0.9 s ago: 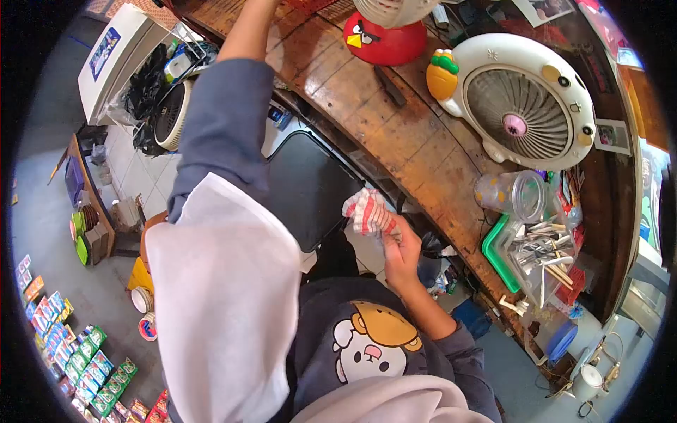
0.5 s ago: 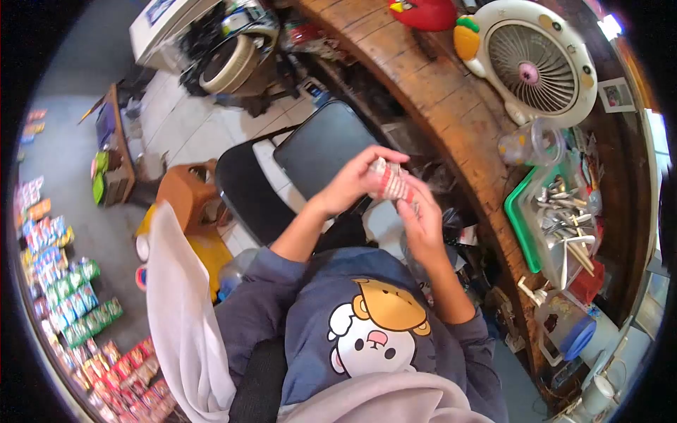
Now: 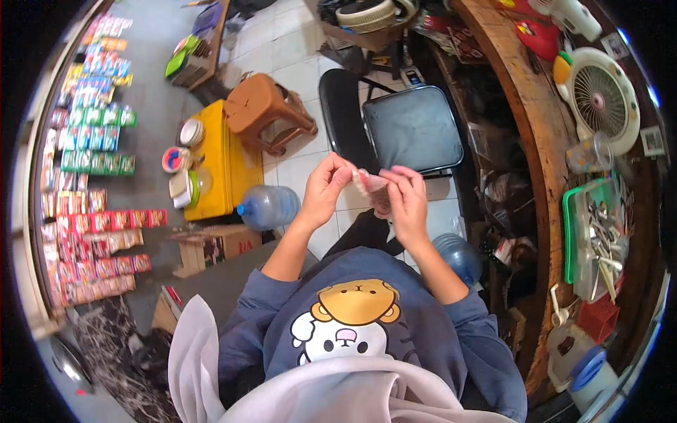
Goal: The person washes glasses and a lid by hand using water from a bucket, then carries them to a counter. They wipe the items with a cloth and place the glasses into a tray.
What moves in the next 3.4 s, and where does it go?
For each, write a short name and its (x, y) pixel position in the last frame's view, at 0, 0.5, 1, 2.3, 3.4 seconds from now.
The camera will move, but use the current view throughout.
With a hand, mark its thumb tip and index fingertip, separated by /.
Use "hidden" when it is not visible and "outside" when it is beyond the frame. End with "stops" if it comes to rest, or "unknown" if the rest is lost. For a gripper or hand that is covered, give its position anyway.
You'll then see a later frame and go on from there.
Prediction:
red and white striped cloth: (371, 188) (296, 189) (317, 127) hidden hidden
left hand: (355, 175)/(348, 179) (280, 171)/(271, 169) (313, 100)/(319, 87) (246, 23)/(245, 21) outside
right hand: (391, 185)/(390, 174) (332, 172)/(330, 168) (346, 148)/(350, 144) (275, 21)/(279, 19) outside

